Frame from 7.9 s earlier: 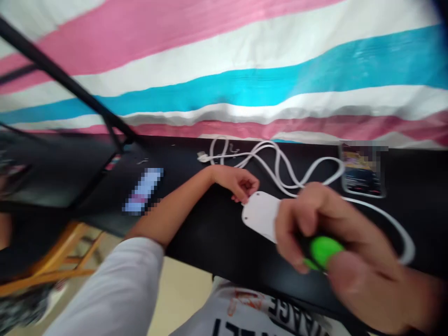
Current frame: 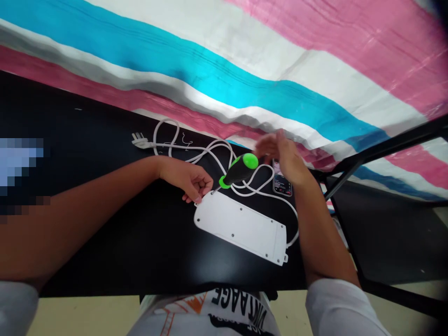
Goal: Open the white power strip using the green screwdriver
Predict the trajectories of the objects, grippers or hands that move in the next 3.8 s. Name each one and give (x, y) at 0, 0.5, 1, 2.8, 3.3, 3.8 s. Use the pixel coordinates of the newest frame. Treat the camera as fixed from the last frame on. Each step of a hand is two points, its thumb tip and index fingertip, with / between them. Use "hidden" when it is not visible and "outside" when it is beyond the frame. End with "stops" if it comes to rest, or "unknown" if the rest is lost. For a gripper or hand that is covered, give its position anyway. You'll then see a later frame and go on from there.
green and black screwdriver: (237, 173) (237, 173) (239, 165) (236, 162) (225, 174) (225, 181)
right hand: (276, 132)/(264, 155) (297, 149)/(291, 144) (238, 161)/(244, 152) (251, 166)/(235, 145) (341, 147)/(333, 128) (292, 174)/(296, 164)

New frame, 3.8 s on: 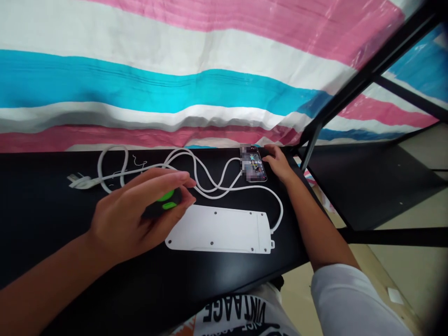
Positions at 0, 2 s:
left hand: (187, 203)/(193, 172) (180, 206)/(188, 181)

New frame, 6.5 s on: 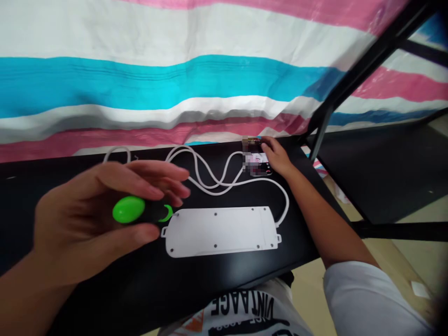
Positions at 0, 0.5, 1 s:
green and black screwdriver: (145, 211) (144, 197) (143, 196)
left hand: (167, 221)/(147, 193) (153, 207)/(165, 179) (139, 206)/(171, 177)

